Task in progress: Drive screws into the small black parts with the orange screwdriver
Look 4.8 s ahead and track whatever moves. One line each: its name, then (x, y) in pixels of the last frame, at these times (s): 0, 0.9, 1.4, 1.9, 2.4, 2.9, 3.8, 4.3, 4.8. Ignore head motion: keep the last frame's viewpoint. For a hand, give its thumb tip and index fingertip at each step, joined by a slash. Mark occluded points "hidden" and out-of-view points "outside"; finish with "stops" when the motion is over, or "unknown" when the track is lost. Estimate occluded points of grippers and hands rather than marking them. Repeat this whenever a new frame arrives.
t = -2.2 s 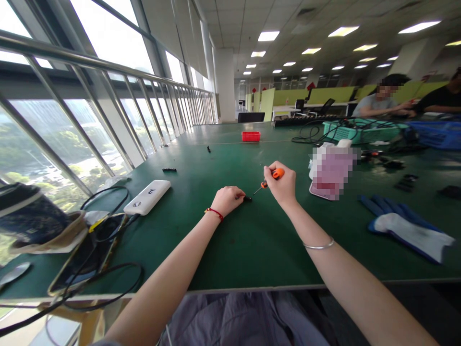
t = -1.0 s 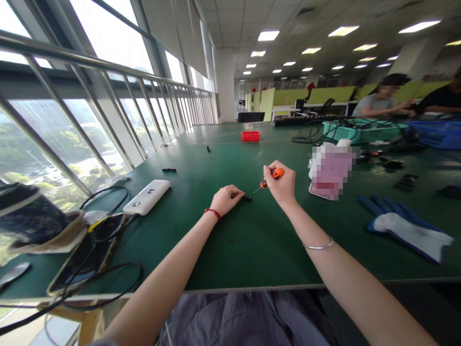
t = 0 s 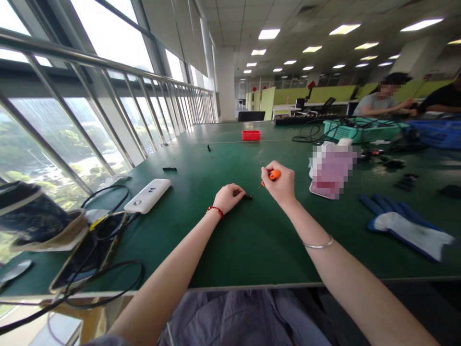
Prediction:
orange screwdriver: (271, 178) (257, 195) (256, 194) (257, 195) (275, 181) stops
right hand: (263, 169)/(267, 178) (249, 197)/(248, 197) (249, 197)/(248, 197) (251, 196)/(247, 195) (273, 167)/(274, 180) stops

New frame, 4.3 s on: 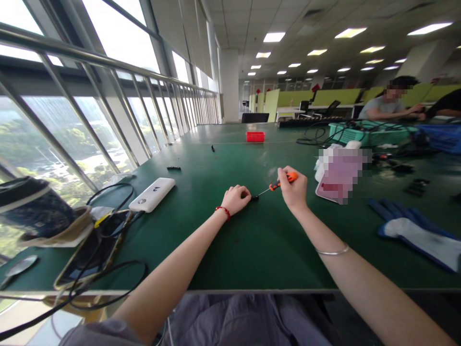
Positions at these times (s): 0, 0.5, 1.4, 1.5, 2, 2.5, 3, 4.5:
right hand: (279, 169)/(281, 183) (280, 169)/(282, 183) (273, 177)/(280, 167) (273, 176)/(278, 169) (274, 170)/(277, 172) (273, 172)/(276, 173) (270, 176)/(272, 169) (269, 173)/(271, 175)

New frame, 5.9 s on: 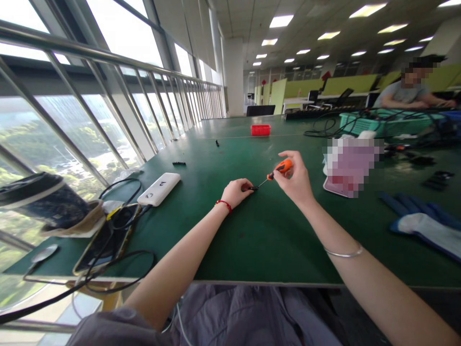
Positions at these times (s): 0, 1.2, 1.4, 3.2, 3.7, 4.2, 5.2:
long black cable: (112, 229) (112, 229) (112, 229) (112, 229) (112, 229) (69, 164) (117, 208)
right hand: (274, 170)/(278, 159) (272, 172)/(275, 161) (272, 169)/(282, 155) (275, 171)/(278, 179) (274, 172)/(278, 180) (273, 172)/(277, 180) (268, 173)/(268, 176)

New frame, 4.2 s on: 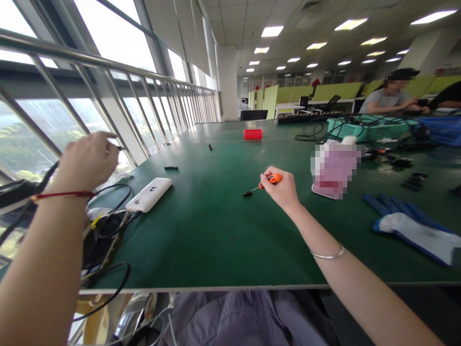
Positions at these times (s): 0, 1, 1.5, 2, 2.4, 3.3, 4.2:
orange screwdriver: (268, 182) (268, 178) (258, 188) (258, 190) (259, 188) (259, 187) (262, 184)
long black cable: (52, 173) (103, 217) stops
left hand: (113, 144)/(115, 140) (248, 194)/(247, 193) (245, 191)/(246, 191) (248, 194)/(246, 195) (246, 191)/(251, 190) (243, 191)/(246, 191) (242, 203)/(246, 203)
right hand: (262, 177)/(266, 184) (258, 178)/(259, 180) (250, 192)/(249, 189) (251, 195)/(249, 192) (252, 192)/(250, 189) (252, 192)/(250, 189) (257, 189)/(255, 187)

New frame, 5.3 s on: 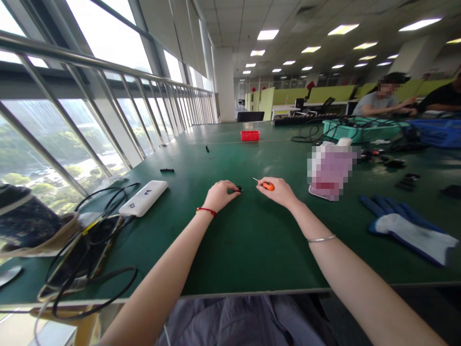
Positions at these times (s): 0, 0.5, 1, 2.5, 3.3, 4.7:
orange screwdriver: (266, 185) (265, 185) (265, 186) (263, 186) (264, 186) (254, 189)
small black plastic part: (236, 189) (179, 187) (179, 188) (179, 188) (180, 188) (245, 196)
left hand: (238, 192)/(238, 193) (180, 186)/(177, 186) (179, 187)/(175, 189) (180, 188)/(177, 188) (179, 190)/(178, 188) (246, 193)/(246, 196)
right hand: (258, 188)/(259, 188) (259, 189)/(259, 189) (258, 189)/(258, 189) (258, 190)/(257, 190) (258, 191)/(258, 190) (250, 194)/(247, 192)

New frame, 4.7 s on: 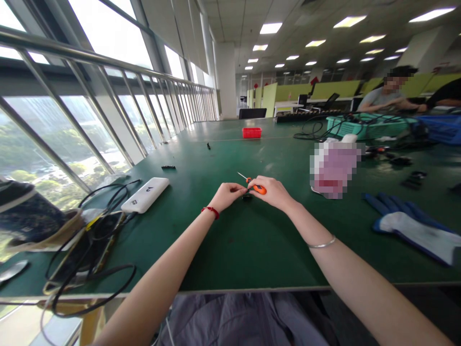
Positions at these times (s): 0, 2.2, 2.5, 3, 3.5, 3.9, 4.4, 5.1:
orange screwdriver: (256, 186) (266, 184) (266, 184) (266, 184) (274, 169) (274, 172) (271, 174) (257, 166)
small black plastic part: (246, 193) hidden (178, 185) (178, 186) (226, 185) (248, 195) stops
right hand: (252, 192)/(249, 190) (259, 187)/(259, 189) (259, 188)/(259, 189) (260, 188)/(259, 189) (269, 171)/(270, 168) (268, 167)/(274, 170) (264, 167)/(270, 174) (250, 154)/(261, 160)

